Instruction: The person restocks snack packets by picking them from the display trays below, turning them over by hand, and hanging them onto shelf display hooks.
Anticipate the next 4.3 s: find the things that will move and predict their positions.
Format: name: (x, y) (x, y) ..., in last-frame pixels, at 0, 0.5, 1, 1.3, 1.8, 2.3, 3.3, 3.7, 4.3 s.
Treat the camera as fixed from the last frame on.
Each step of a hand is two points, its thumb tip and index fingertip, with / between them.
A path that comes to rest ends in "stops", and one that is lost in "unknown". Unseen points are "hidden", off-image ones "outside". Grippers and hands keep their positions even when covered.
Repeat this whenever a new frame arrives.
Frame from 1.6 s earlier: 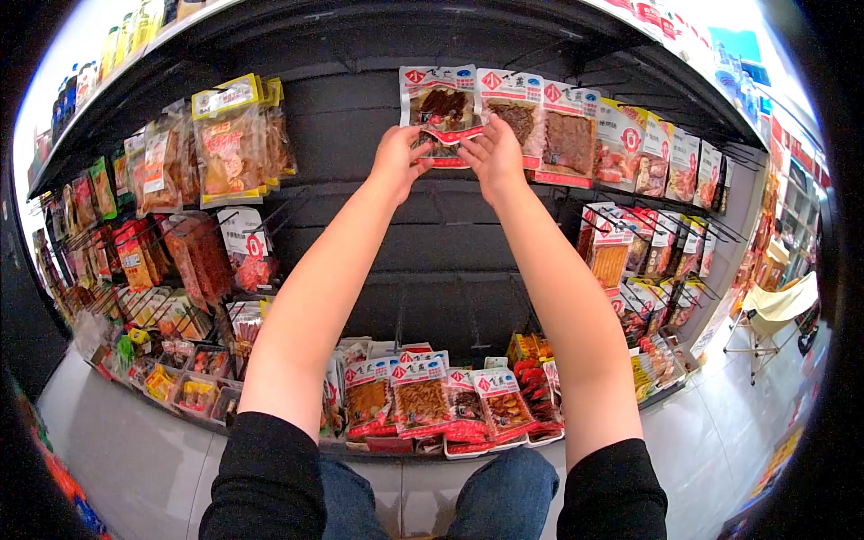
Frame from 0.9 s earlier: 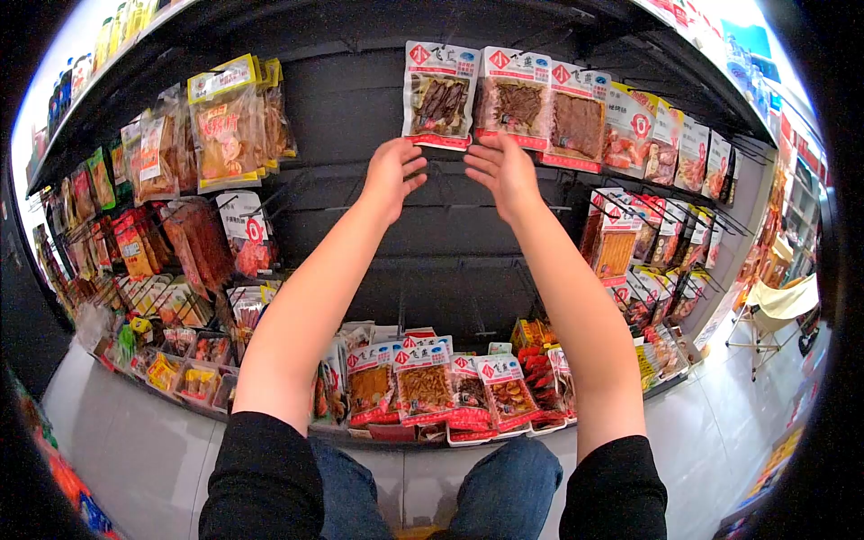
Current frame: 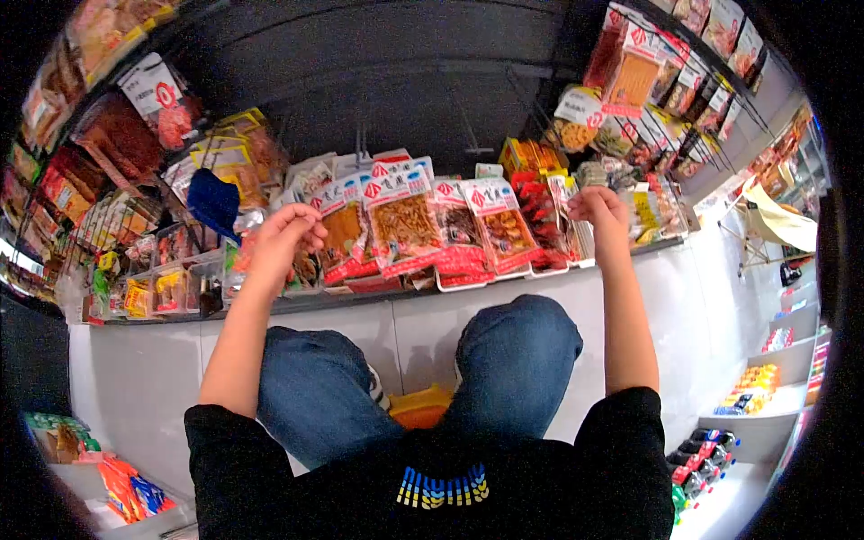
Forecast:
white and red duck skewer packet: (562, 205) (562, 205) (562, 205) (562, 209) (563, 206) (559, 200) (411, 235) (409, 225) (363, 177)
left hand: (309, 212)/(318, 215) (319, 215)/(328, 218) (330, 216)/(336, 218) (336, 214)/(342, 219) (362, 218)/(367, 225) (375, 229)/(384, 231) (400, 247)/(405, 228) (385, 238)/(382, 209) (329, 192)/(331, 169)
right hand: (589, 188)/(579, 192) (534, 242)/(531, 246) (562, 244)/(569, 242) (572, 242)/(576, 239) (574, 234)/(576, 236) (567, 207)/(573, 204) (406, 320)/(401, 306) (404, 281)/(417, 272) (410, 174)/(402, 172)

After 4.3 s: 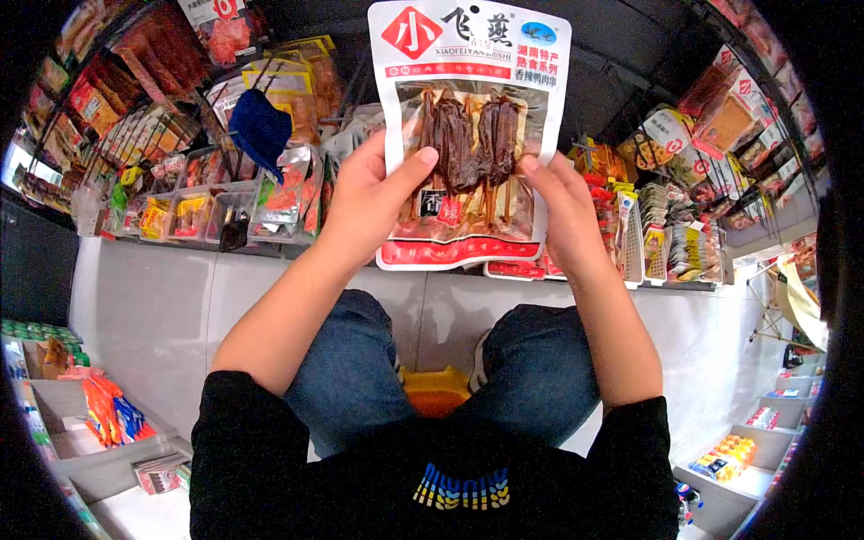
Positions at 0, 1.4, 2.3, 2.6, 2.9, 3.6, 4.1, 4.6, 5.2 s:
left hand: (433, 150)/(434, 122) (428, 151)/(439, 139) stops

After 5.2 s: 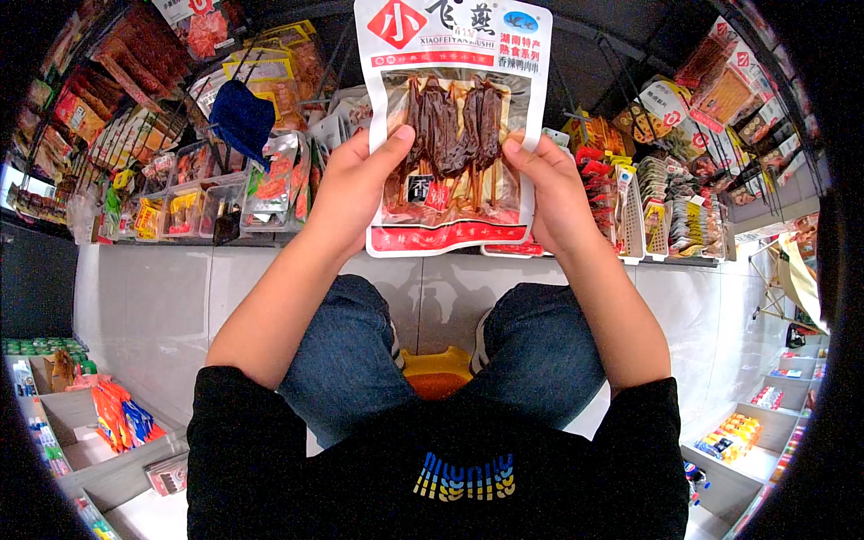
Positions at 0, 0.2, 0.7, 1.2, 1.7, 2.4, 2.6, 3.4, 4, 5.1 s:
white and red duck skewer packet: (452, 127) (453, 127) (453, 127) (467, 115) (494, 102) (484, 109) (470, 108) (419, 111) (441, 113) (461, 117)
left hand: (406, 127)/(418, 115) (412, 132)/(419, 116) (412, 140)/(419, 121) (406, 134)/(414, 114) (385, 125)/(387, 99) (453, 177)/(450, 118) (455, 176)/(438, 112) (440, 158)/(449, 131) (403, 129)/(418, 134) (410, 135)/(420, 153)
right hand: (513, 140)/(500, 134) (511, 137)/(499, 131) (513, 138)/(500, 128) (524, 134)/(513, 125) (546, 124)/(539, 112) (521, 138)/(512, 124) (502, 153)/(495, 131) (447, 204)/(448, 144) (528, 149)/(537, 117) (545, 129)/(522, 118)

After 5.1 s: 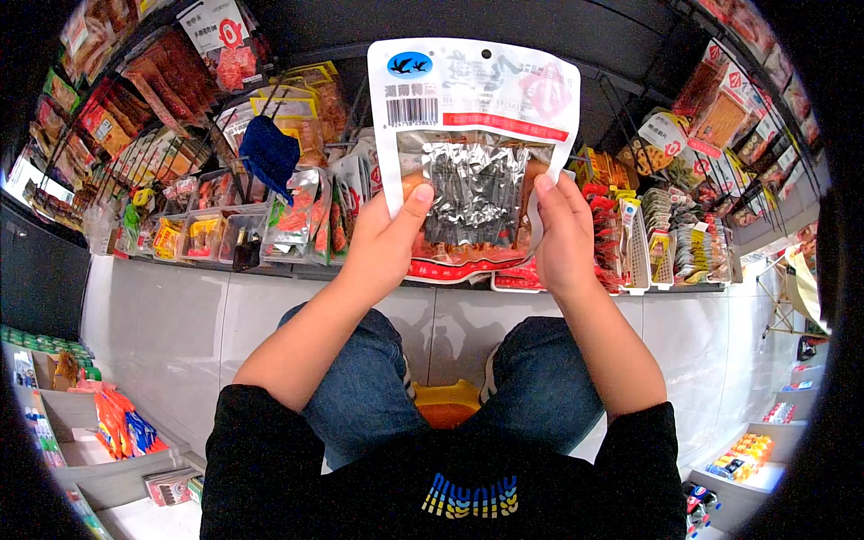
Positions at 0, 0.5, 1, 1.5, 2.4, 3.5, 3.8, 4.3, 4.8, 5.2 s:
right hand: (544, 173)/(525, 163) (548, 179)/(529, 168) (539, 182)/(522, 171) (537, 182)/(521, 171) (522, 199)/(517, 182) (514, 217)/(510, 192) (512, 219)/(508, 193) (515, 214)/(508, 199) (519, 200)/(509, 187) (510, 202)/(505, 185)

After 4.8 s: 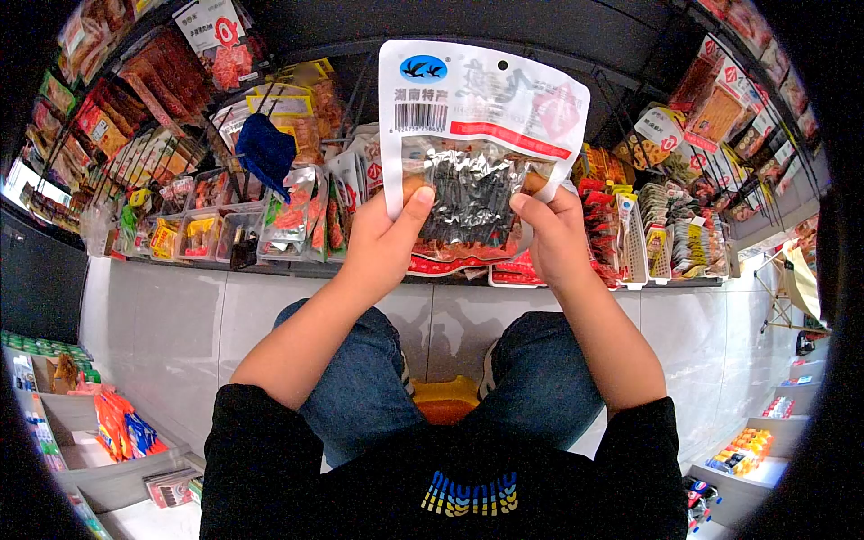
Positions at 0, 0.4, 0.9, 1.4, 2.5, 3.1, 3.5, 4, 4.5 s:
white and red duck skewer packet: (477, 163) (470, 165) (470, 167) (472, 168) (470, 165) (469, 164) (463, 164) (478, 153) (515, 137)
left hand: (429, 188)/(437, 190) (420, 180)/(430, 193) (418, 181)/(430, 187) (427, 183)/(434, 185) (424, 192)/(428, 191) (419, 185)/(427, 182) (416, 179)/(426, 182) (418, 176)/(413, 153) (440, 216)/(441, 166)
right hand: (515, 193)/(505, 181) (507, 195)/(501, 178) (504, 202)/(498, 186) (507, 199)/(499, 184) (510, 193)/(501, 182) (505, 201)/(498, 184) (501, 203)/(498, 178) (513, 194)/(509, 167) (538, 174)/(538, 148)

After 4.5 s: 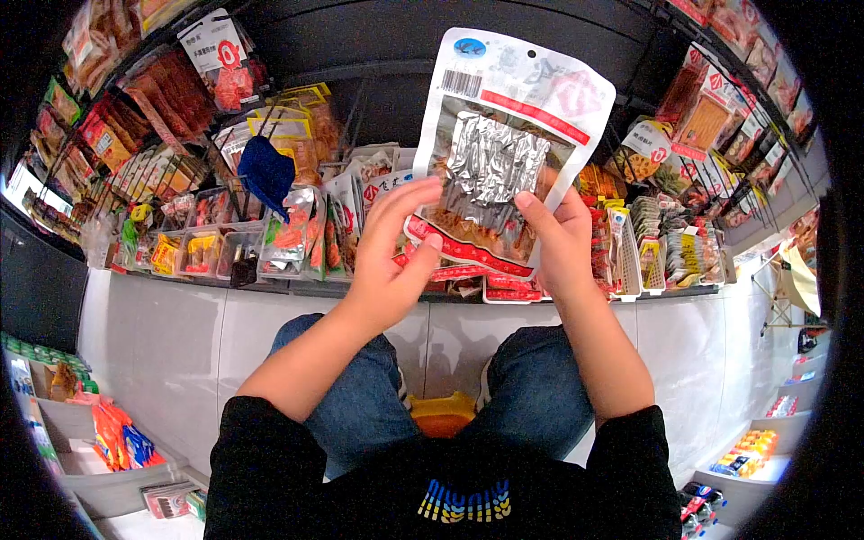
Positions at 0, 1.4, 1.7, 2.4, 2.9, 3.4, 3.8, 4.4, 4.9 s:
white and red duck skewer packet: (501, 158) (443, 186) (443, 184) (444, 181) (499, 156) (558, 30) hidden hidden hidden
left hand: (432, 233)/(432, 187) (444, 236)/(426, 183) (426, 215)/(422, 182) (419, 205)/(413, 174) (450, 216)/(453, 198) (486, 102)/(499, 97) unknown
right hand: (523, 192)/(524, 167) (470, 254)/(456, 194) (473, 253)/(456, 201) (495, 240)/(491, 211) (529, 225)/(531, 218) (608, 158)/(599, 158) unknown

